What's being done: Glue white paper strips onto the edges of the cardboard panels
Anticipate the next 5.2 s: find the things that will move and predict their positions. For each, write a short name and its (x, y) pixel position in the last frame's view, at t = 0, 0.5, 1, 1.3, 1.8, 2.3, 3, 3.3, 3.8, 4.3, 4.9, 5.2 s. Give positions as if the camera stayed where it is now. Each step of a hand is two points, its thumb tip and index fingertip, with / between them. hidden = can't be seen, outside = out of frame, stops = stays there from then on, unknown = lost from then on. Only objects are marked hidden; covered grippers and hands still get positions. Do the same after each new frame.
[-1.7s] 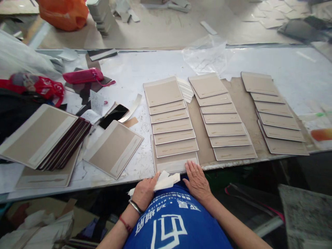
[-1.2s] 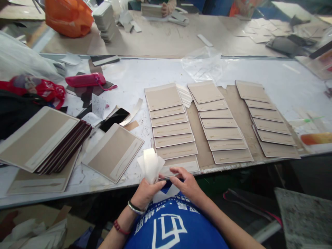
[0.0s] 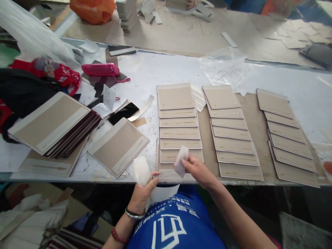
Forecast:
bundle of white paper strips: (143, 174) (150, 172) (168, 184) (169, 182) (169, 177) (170, 177) (170, 177) (170, 177) (167, 179) (169, 178) (155, 171) (149, 170)
white paper strip: (181, 161) (171, 167) (169, 158) (169, 158) (171, 157) (179, 157) stops
left hand: (157, 178)/(157, 174) (161, 174)/(159, 174) (162, 174)/(162, 178) (163, 172)/(164, 175) (162, 170)/(164, 172) (161, 171)/(163, 175) (161, 171)/(163, 175) (161, 171)/(164, 175) (160, 172)/(164, 174) (161, 172)/(164, 175) (168, 179)/(163, 191) (163, 178)/(163, 185)
right hand: (180, 160)/(178, 163) (171, 166)/(174, 172) (170, 155)/(173, 159) (170, 155)/(172, 159) (172, 157)/(174, 158) (196, 155)/(198, 157) (196, 155)/(198, 155) (199, 158)/(202, 154) (174, 176)/(177, 160) (186, 169)/(193, 159) (162, 175)/(164, 173) (159, 170)/(161, 176)

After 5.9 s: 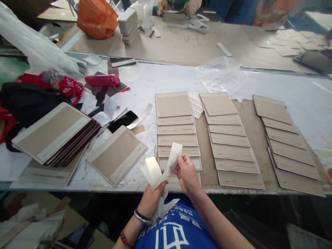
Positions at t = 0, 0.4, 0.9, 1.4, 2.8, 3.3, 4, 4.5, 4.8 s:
bundle of white paper strips: (154, 174) (145, 178) (154, 164) (167, 167) stops
white paper strip: (172, 160) (170, 165) (167, 154) (166, 151) (178, 151) stops
left hand: (167, 182)/(168, 183) (154, 170)/(155, 168) (157, 169)/(157, 170) (156, 165)/(161, 156) (153, 165)/(161, 156) stops
right hand: (179, 154)/(180, 160) (169, 160)/(174, 165) (169, 152)/(172, 156) (168, 149)/(170, 152) (194, 150)/(197, 152) (194, 149)/(197, 151) (183, 162)/(183, 151) (185, 161)/(189, 150) (185, 162)/(188, 151)

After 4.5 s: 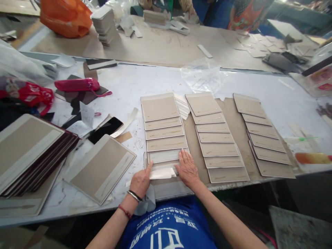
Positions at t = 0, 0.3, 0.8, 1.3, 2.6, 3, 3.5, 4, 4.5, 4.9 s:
bundle of white paper strips: (158, 174) (159, 173) (159, 172) (153, 163) (130, 171) (133, 169) (137, 168) (142, 155) (157, 159) (158, 159)
white paper strip: hidden hidden hidden hidden (150, 181) (153, 173) (159, 150) (157, 145) (157, 145) (161, 144)
left hand: (144, 175)/(151, 162) (144, 175)/(151, 162) (144, 176)/(150, 162) (155, 172)/(156, 169) (142, 168)/(146, 171) (146, 166)/(147, 169) (148, 167)/(148, 170) (146, 162)/(146, 162) (144, 163)/(150, 150) (143, 162)/(150, 151)
right hand: (177, 164)/(179, 153) (176, 165)/(179, 153) (174, 166)/(179, 153) (172, 168)/(171, 158) (152, 179)/(161, 184) (157, 168)/(161, 173) (159, 144)/(163, 150) (159, 142)/(163, 145) (159, 141)/(162, 147) (166, 143)/(168, 144)

